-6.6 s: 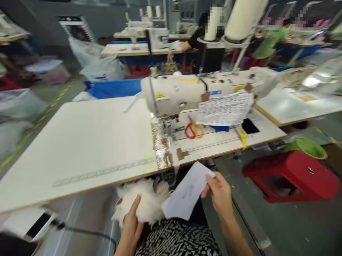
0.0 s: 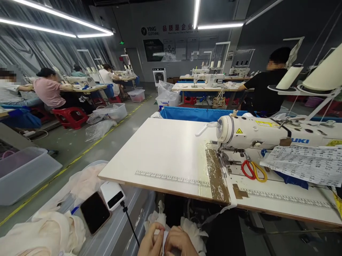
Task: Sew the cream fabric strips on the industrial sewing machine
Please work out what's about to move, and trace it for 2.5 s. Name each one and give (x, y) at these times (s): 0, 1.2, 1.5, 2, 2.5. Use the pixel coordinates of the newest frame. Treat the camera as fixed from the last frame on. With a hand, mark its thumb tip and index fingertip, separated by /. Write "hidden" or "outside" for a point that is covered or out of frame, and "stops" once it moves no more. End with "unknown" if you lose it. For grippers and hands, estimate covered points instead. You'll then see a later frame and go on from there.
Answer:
bundle of cream fabric strips: (174, 231) (160, 206) (166, 208) (171, 219) (175, 224)
white paper slip: (165, 240) (166, 212) (169, 218) (171, 221) (172, 222)
left hand: (125, 228)/(122, 235) (105, 233)/(112, 225) (117, 240)/(123, 236) (121, 230)/(124, 232) (108, 229)/(110, 232)
right hand: (118, 251)/outside (145, 252)/outside outside (130, 239)/(122, 253) (125, 254)/(129, 235)

